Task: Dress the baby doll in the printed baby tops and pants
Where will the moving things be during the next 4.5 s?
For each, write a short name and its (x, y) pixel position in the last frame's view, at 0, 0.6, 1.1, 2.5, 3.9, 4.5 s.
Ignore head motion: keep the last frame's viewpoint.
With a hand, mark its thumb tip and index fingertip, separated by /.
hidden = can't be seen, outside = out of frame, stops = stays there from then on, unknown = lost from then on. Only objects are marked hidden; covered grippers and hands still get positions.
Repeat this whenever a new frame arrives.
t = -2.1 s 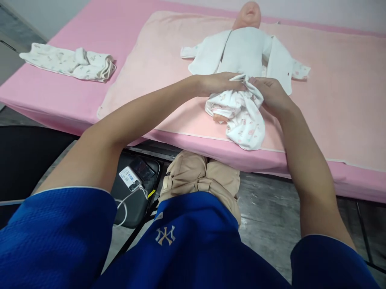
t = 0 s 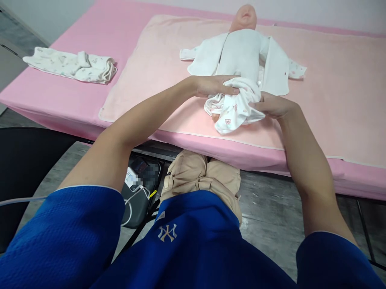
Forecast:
white baby pants with pink print: (234, 105) (234, 100) (236, 98) (232, 101) (243, 119) (242, 118)
left hand: (239, 94)/(249, 90) (239, 80)/(242, 89) (241, 85)/(247, 89) (242, 94)/(244, 96) (237, 122)/(246, 114) (238, 124)/(241, 113)
right hand: (248, 108)/(242, 106) (247, 94)/(237, 94) (246, 88)/(236, 91) (244, 88)/(246, 93) (243, 125)/(251, 123) (245, 125)/(254, 118)

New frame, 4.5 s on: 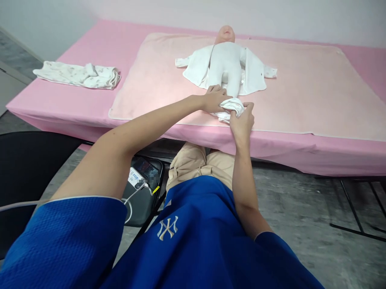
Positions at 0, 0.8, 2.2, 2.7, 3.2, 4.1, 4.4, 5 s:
white baby pants with pink print: (231, 109) (232, 107) (230, 98) (228, 98) (222, 97) (223, 94) (222, 98) (220, 94)
left hand: (228, 114)/(230, 106) (229, 112)/(229, 103) (230, 104)/(233, 87) (230, 108)/(231, 85) unknown
right hand: (234, 114)/(240, 107) (238, 109)/(235, 107) (233, 85)/(233, 89) (223, 85)/(232, 89) (223, 80)/(233, 80) (231, 69)/(237, 77) (229, 87)/(236, 87) (227, 77)/(236, 83)

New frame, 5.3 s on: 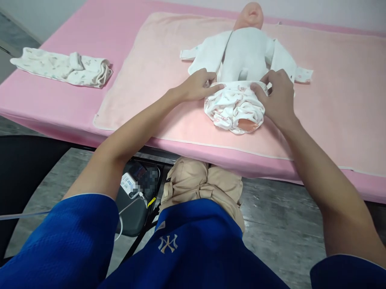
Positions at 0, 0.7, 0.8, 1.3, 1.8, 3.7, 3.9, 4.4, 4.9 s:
white baby pants with pink print: (234, 107) (242, 98) (239, 99) (240, 93) (236, 91) (238, 81) (237, 82) (236, 85) (239, 75)
left hand: (225, 86)/(214, 92) (233, 62)/(230, 72) (234, 64)/(226, 72) (236, 46)/(226, 63) (234, 45)/(226, 57) (238, 25)/(235, 47) (245, 29)/(229, 43) (243, 27)/(233, 37) (207, 119)/(208, 108)
right hand: (254, 86)/(262, 89) (264, 68)/(260, 80) (261, 68)/(261, 79) (262, 52)/(261, 70) (259, 53)/(258, 63) unknown

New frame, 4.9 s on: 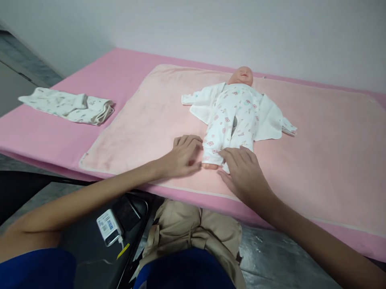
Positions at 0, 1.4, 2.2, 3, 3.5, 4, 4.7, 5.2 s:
white baby pants with pink print: (232, 124) (237, 134) (237, 132) (235, 140) (230, 135) stops
left hand: (202, 162)/(202, 150) (232, 170)/(223, 171) (241, 174)/(239, 170) (219, 176)/(220, 168) (212, 127)/(214, 126) (210, 127)/(205, 132) (211, 135)/(207, 138) (211, 137)/(209, 139)
right hand: (219, 169)/(217, 158) (257, 174)/(261, 173) (248, 170)/(250, 169) (257, 194)/(256, 171) (250, 138)/(248, 138) (254, 140)/(254, 145) (247, 145)/(257, 146) (246, 146)/(257, 145)

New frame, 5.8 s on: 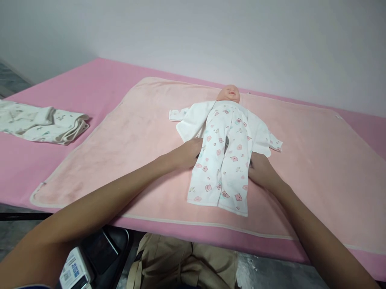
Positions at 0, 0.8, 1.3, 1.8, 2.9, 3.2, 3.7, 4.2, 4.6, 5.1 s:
left hand: (207, 155)/(209, 156) (190, 124)/(184, 127) (208, 143)/(206, 135) (189, 150)/(185, 154) (225, 127)/(223, 129) (227, 127)/(224, 129) (228, 127)/(215, 124) (227, 129)/(222, 125) (230, 115)/(226, 110) (227, 118)/(220, 112)
right hand: (240, 165)/(248, 166) (260, 148)/(268, 153) (245, 156)/(254, 148) (255, 165)/(259, 171) (231, 126)/(231, 124) (231, 126)/(232, 124) (227, 128)/(232, 126) (228, 129)/(232, 125) (235, 115)/(234, 109) (234, 116)/(239, 110)

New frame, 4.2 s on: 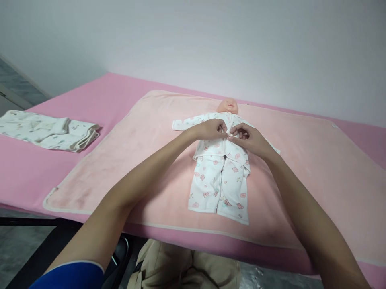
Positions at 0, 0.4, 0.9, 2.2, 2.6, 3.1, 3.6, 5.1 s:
left hand: (226, 138)/(221, 134) (229, 124)/(225, 120) (226, 127)/(220, 122) (231, 122)/(226, 119) (226, 112)/(229, 112) (229, 110)/(231, 110) (234, 112)/(230, 115) (230, 115)/(228, 115)
right hand: (227, 138)/(231, 134) (233, 124)/(232, 119) (233, 126)/(238, 120) (230, 124)/(238, 117) (233, 116)/(233, 114) (232, 110)/(235, 111) (229, 113)/(235, 113) (229, 118)/(237, 114)

